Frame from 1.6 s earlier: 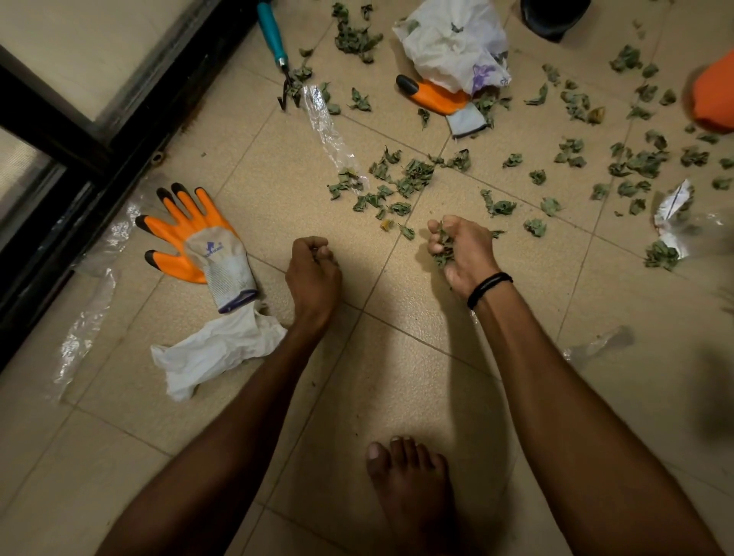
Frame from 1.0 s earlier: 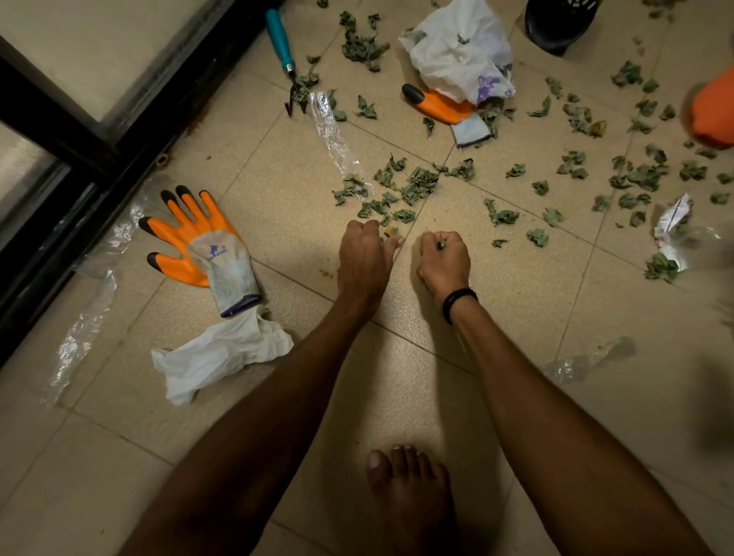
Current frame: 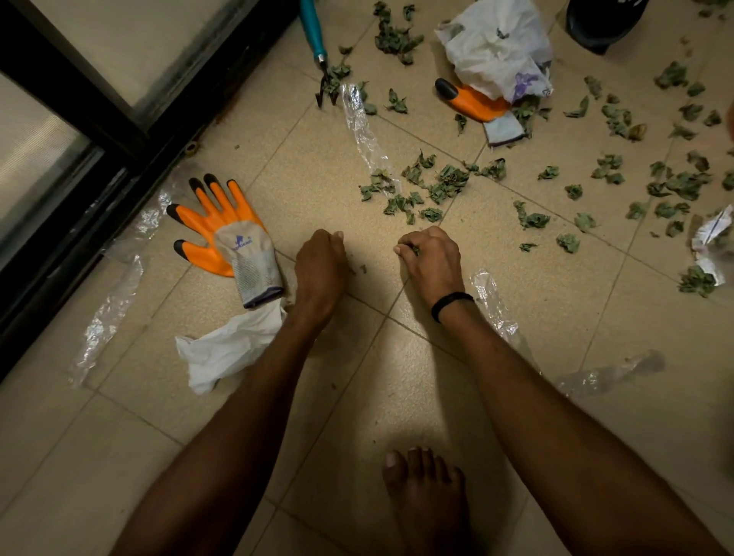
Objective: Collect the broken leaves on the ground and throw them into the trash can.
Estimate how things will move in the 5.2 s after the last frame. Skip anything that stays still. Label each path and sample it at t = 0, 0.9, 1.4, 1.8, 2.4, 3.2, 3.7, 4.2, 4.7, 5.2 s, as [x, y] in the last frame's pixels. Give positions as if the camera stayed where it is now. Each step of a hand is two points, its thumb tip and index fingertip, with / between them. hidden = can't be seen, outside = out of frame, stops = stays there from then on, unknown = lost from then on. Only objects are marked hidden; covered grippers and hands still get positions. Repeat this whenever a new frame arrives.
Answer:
bunch of dry green leaves: [413, 246] [433, 260] [480, 248] [473, 245] [482, 239] [510, 251] [447, 243] [258, 225] outside outside
left hand: [334, 235]/[338, 253] [365, 272]/[367, 275] [385, 275]/[388, 274] [426, 295]/[428, 287] [432, 301]/[435, 299] [449, 309]/[460, 306] [375, 261]/[385, 250] [169, 259]/[171, 244] outside unknown
right hand: [401, 246]/[401, 246] [418, 257]/[417, 251] [461, 249]/[463, 246] [463, 242]/[457, 240] [463, 237]/[463, 241] [492, 250]/[490, 252] [422, 243]/[422, 246] [237, 239]/[236, 242] outside outside

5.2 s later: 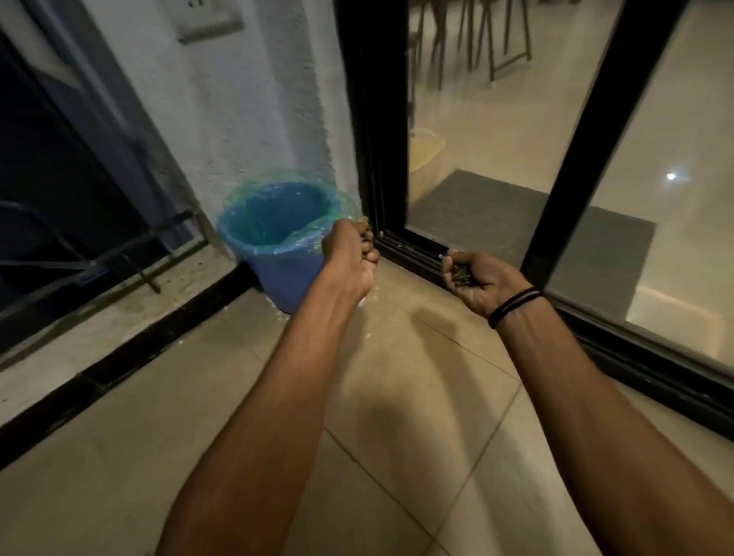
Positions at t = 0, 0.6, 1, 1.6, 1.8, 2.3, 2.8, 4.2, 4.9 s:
bunch of dry green leaves: [461, 275] [283, 208] hidden hidden hidden hidden hidden hidden hidden
left hand: [365, 236]/[366, 225] [225, 161]/[252, 183] [231, 160]/[258, 186] [466, 166]/[496, 182] [713, 205]/outside outside outside outside outside
right hand: [448, 258]/[449, 254] [303, 148]/[289, 182] [316, 172]/[299, 184] [546, 224]/[514, 219] outside/[720, 272] outside outside outside unknown

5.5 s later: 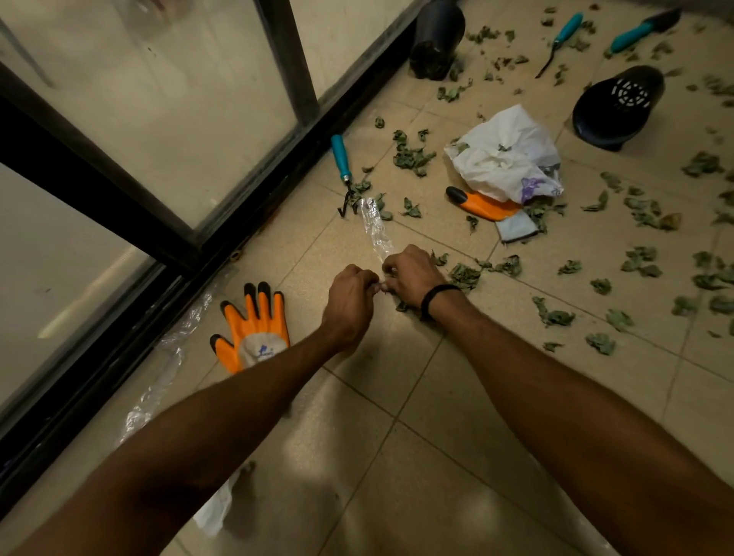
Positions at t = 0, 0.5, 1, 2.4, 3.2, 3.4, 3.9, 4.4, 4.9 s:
bunch of dry green leaves: [377, 285] [380, 296] [383, 306] [379, 284] [368, 275] [359, 269] [371, 275] [383, 282] [398, 290]
bunch of dry green leaves: [406, 305] [406, 305] [406, 305] [406, 305] [406, 305] [406, 305] [410, 307] [458, 295] [491, 294]
left hand: [376, 284]/[378, 284] [362, 296]/[373, 287] [387, 300]/[385, 298] [378, 280]/[363, 276] [370, 273]/[365, 270] [357, 283]/[361, 270] [376, 263]/[362, 265] [363, 270]/[361, 272] [403, 281]/[405, 280]
right hand: [385, 280]/[389, 273] [431, 257]/[424, 252] [470, 276]/[481, 287] [412, 287]/[418, 281] [434, 280]/[430, 289] [444, 280]/[440, 294] [410, 309]/[414, 304] [468, 286]/[463, 287] [492, 287]/[486, 278]

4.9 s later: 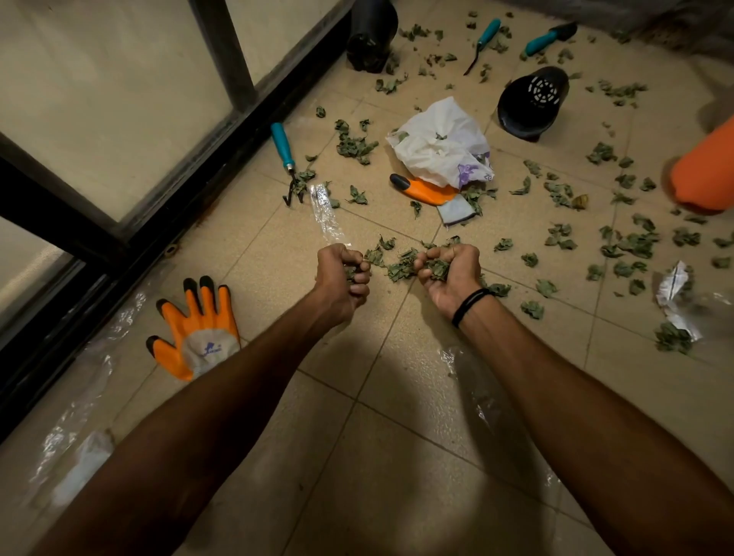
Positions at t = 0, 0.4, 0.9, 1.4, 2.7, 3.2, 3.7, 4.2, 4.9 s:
bunch of dry green leaves: [350, 272] [418, 263] [456, 275] [496, 288] [473, 259] [425, 204] hidden hidden hidden
bunch of dry green leaves: [437, 269] [459, 285] [554, 291] hidden hidden hidden [443, 250] [454, 237] [455, 244]
left hand: [354, 263]/[356, 262] [397, 259]/[414, 251] [505, 279]/[479, 276] [508, 306]/[484, 283] [470, 243]/[476, 256] [418, 193]/[416, 207] [403, 199]/[394, 213] [382, 212]/[373, 233] [359, 207]/[360, 214]
right hand: [438, 263]/[431, 255] [459, 273]/[451, 265] [542, 297]/[549, 301] [538, 301]/[545, 302] [535, 264]/[535, 252] [504, 257]/[505, 240] [447, 251]/[456, 241] [454, 241]/[449, 234] [460, 241]/[451, 236]

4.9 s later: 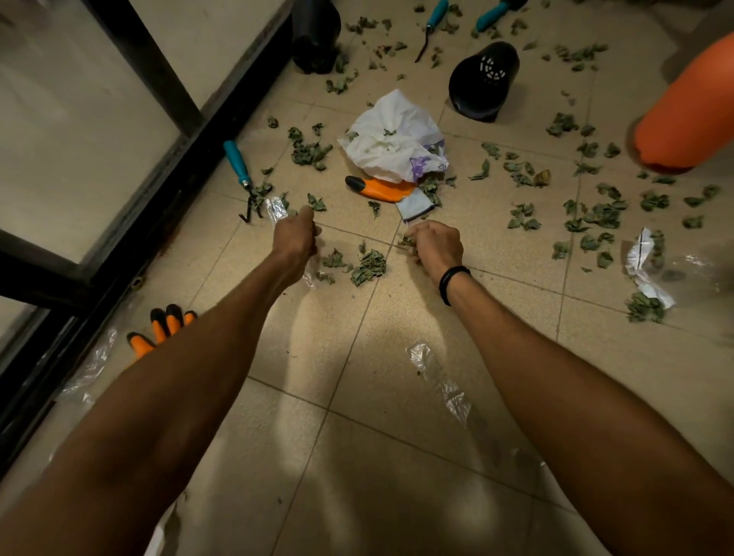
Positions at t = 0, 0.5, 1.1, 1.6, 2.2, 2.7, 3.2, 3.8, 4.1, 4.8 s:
bunch of dry green leaves: [408, 242] [407, 248] [404, 251] [395, 245] [354, 257] [319, 268] hidden hidden hidden [246, 301]
left hand: [311, 216]/[313, 224] [322, 240]/[321, 235] [310, 233]/[311, 241] [321, 243]/[310, 248] [283, 225]/[293, 241] [301, 269]/[289, 262] [259, 245]/[268, 253] [275, 294]/[273, 289] [277, 292]/[280, 290] [144, 300]/[160, 309]
right hand: [416, 238]/[406, 234] [400, 239]/[401, 241] [399, 235]/[399, 232] [393, 233]/[388, 237] [347, 241]/[354, 239] [322, 269]/[326, 271] [323, 252]/[318, 251] [320, 259]/[320, 263] [317, 260]/[314, 263] [199, 300]/[203, 298]

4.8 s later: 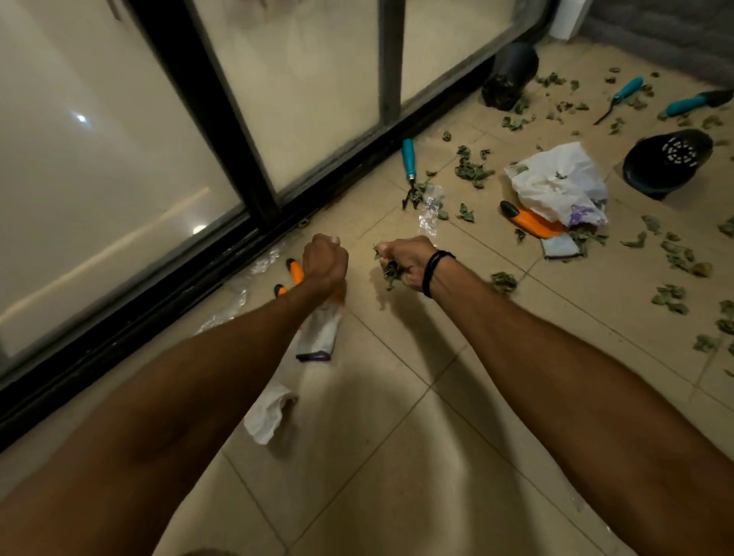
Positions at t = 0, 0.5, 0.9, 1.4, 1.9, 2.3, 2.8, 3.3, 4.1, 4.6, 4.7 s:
bunch of dry green leaves: [391, 269] outside outside hidden hidden hidden hidden hidden hidden hidden hidden
clump of crumpled green leaves: [502, 283] [502, 283] [502, 283] [502, 283] [502, 283] [502, 283] [502, 283] [502, 283] [502, 283] [495, 291] [490, 295]
left hand: [327, 235]/[327, 248] outside unknown
right hand: [371, 251]/[371, 252] outside outside unknown

